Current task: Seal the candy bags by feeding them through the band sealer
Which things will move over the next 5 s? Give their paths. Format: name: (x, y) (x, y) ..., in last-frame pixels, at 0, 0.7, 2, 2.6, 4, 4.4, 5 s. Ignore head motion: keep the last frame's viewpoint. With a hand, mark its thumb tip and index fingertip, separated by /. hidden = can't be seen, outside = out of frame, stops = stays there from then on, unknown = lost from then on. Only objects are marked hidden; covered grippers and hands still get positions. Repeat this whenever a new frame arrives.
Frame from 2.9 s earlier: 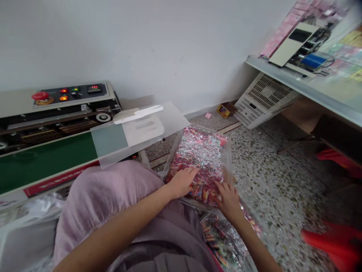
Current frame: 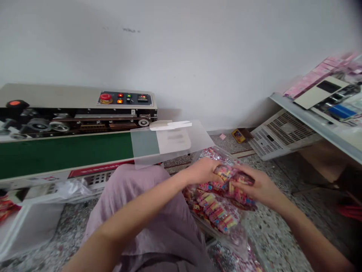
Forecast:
bunch of pink candy bags: (233, 184) (175, 130) (182, 135) (180, 135) (178, 136) stops
pink cartoon candy bag: hidden hidden hidden (162, 126) (144, 133) (142, 134) (115, 138)
left hand: (223, 184)/(223, 174) (170, 129)/(169, 123) (161, 120)/(161, 121) (162, 132)/(157, 129) (153, 143)/(157, 132) (157, 145)/(159, 134) (136, 142)/(136, 134)
right hand: (233, 181)/(229, 169) (177, 127)/(173, 117) (186, 117)/(185, 119) (174, 125)/(172, 126) (159, 122)/(158, 123) (178, 123)/(176, 123) (173, 118)/(174, 119)

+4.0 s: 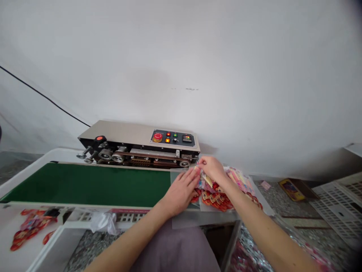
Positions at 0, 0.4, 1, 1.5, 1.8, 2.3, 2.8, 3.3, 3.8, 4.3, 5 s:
bunch of pink candy bags: (226, 190) (220, 189) (220, 188) (228, 189) (228, 189) (228, 189) (219, 186) (229, 186) (225, 186) (229, 186) (231, 187)
pink cartoon candy bag: (195, 187) (193, 188) (161, 181) (109, 180) (109, 180) hidden hidden hidden hidden hidden hidden
pink cartoon candy bag: hidden hidden hidden (209, 183) (205, 192) (199, 186) (193, 187) (165, 181) (114, 178) (114, 178) hidden
pink cartoon candy bag: hidden hidden hidden hidden hidden hidden hidden (201, 183) (193, 188) (156, 181) (86, 176)
left hand: (195, 191)/(200, 177) (198, 194)/(200, 178) (176, 185)/(176, 174) (205, 167)/(204, 170) (199, 167)/(199, 173) (197, 182)/(200, 171) (195, 193)/(197, 179) (181, 186)/(183, 175) (197, 197)/(199, 182) (185, 187)/(186, 178) (199, 190)/(204, 176)
right hand: (200, 164)/(199, 165) (223, 169)/(219, 168) (216, 161)/(217, 163) (208, 162)/(209, 164) (201, 166)/(200, 167) (203, 163)/(200, 167) (222, 178)/(220, 170) (197, 185)/(202, 172) (210, 191)/(213, 176) (207, 185)/(203, 174) (209, 188)/(207, 177)

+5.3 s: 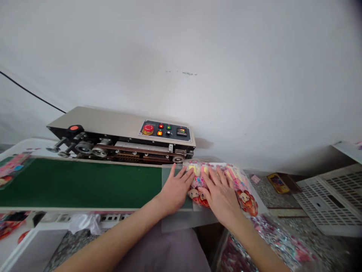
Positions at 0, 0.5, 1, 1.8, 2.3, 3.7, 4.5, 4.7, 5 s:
pink cartoon candy bag: (194, 185) (185, 186) (143, 182) (143, 182) hidden hidden hidden hidden hidden
pink cartoon candy bag: hidden (195, 187) (189, 188) (126, 181) (126, 181) hidden hidden hidden hidden
pink cartoon candy bag: hidden hidden hidden (197, 186) (194, 186) (63, 180) hidden hidden hidden
pink cartoon candy bag: hidden hidden hidden hidden hidden (190, 187) (147, 179) stops
pink cartoon candy bag: hidden hidden hidden hidden hidden hidden (189, 187) (186, 187) (166, 183)
left hand: (189, 189)/(197, 175) (183, 188)/(192, 176) (192, 194)/(196, 179) (199, 193)/(202, 177) (194, 196)/(198, 178) (199, 197)/(200, 177) (188, 194)/(192, 178) (192, 197)/(194, 178) (175, 188)/(175, 173)
right hand: (202, 186)/(202, 172) (194, 189)/(193, 174) (206, 186)/(206, 173) (204, 187)/(205, 174) (203, 186)/(204, 172) (204, 188)/(202, 174) (194, 183)/(193, 170) (200, 187)/(198, 173) (194, 186)/(195, 173)

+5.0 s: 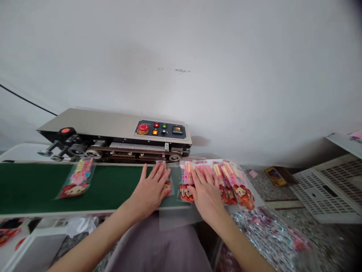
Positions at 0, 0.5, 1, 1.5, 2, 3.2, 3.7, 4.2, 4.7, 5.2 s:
bunch of pink candy bags: (225, 184) (225, 185) (226, 185) (223, 185) (225, 185) (234, 186) stops
pink cartoon candy bag: (163, 181) (100, 177) (100, 177) hidden hidden hidden hidden hidden hidden hidden
pink cartoon candy bag: (187, 183) (186, 183) (146, 179) (79, 181) (79, 181) hidden hidden hidden hidden hidden
pink cartoon candy bag: hidden hidden (181, 185) (168, 181) (103, 182) hidden hidden hidden hidden hidden
pink cartoon candy bag: hidden hidden hidden (189, 182) (185, 184) (35, 183) hidden hidden hidden hidden
pink cartoon candy bag: hidden hidden hidden hidden (197, 184) (147, 180) (79, 182) (79, 182) hidden hidden
pink cartoon candy bag: hidden hidden hidden hidden hidden (189, 183) (179, 184) (126, 182) stops
pink cartoon candy bag: hidden hidden hidden hidden hidden hidden (195, 184) (191, 185) (172, 182) (108, 185)
left hand: (173, 187)/(173, 171) (189, 193)/(193, 177) (174, 188)/(181, 178) (175, 189)/(176, 174) (190, 195)/(193, 178) (180, 188)/(181, 173) (183, 193)/(185, 178) (188, 192)/(190, 176) (167, 190)/(171, 175) (192, 207)/(197, 193)
right hand: (192, 183)/(192, 170) (197, 185)/(199, 172) (195, 184)/(197, 170) (182, 185)/(186, 171) (197, 184)/(197, 171) (197, 184)/(199, 172) (191, 185)/(192, 170) (191, 183)/(191, 171) (181, 186)/(182, 173) (220, 181)/(228, 171)

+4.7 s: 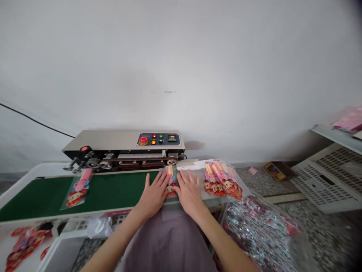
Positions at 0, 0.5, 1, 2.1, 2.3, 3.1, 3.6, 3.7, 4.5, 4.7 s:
pink cartoon candy bag: (170, 182) (120, 187) (120, 187) hidden hidden hidden hidden hidden hidden hidden
pink cartoon candy bag: hidden hidden (194, 180) (176, 183) (173, 182) (77, 188) (77, 188) (77, 188) hidden hidden
pink cartoon candy bag: hidden hidden hidden hidden (197, 182) (188, 181) (190, 182) (190, 182) (163, 180) (140, 185)
left hand: (167, 189)/(170, 177) (188, 200)/(192, 189) (186, 182)/(195, 173) (190, 187)/(189, 173) (190, 188)/(193, 177) (186, 189)/(185, 178) (194, 193)/(193, 179) (193, 193)/(193, 179) (170, 190)/(170, 178) (185, 189)/(186, 177)
right hand: (178, 184)/(179, 174) (211, 178)/(218, 169) (201, 178)/(200, 169) (194, 167)/(188, 164) (201, 181)/(198, 175) (190, 173)/(184, 168) (190, 167)/(184, 165) (193, 168)/(186, 164) (187, 181)/(183, 171) (210, 177)/(209, 167)

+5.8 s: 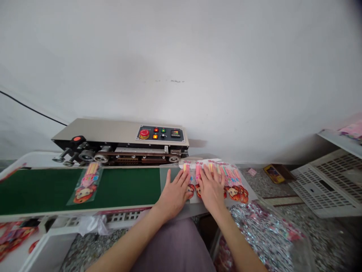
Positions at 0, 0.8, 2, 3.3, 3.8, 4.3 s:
bunch of pink candy bags: (224, 184) (225, 183) (233, 189) (226, 183) stops
pink cartoon candy bag: (188, 181) (179, 181) (4, 207) hidden hidden hidden
pink cartoon candy bag: (199, 181) (195, 183) (182, 206) (189, 183) (174, 180) (121, 182)
pink cartoon candy bag: hidden hidden hidden (209, 180) (197, 178) (201, 181)
left hand: (192, 191)/(192, 176) (184, 189)/(183, 175) (188, 185)/(188, 189) (191, 189)/(194, 176) (179, 184)/(179, 172) (202, 185)/(202, 172)
right hand: (201, 177)/(199, 167) (199, 186)/(196, 176) (191, 190)/(191, 188) (208, 172)/(205, 165) (189, 179)/(193, 167) (200, 165)/(194, 163)

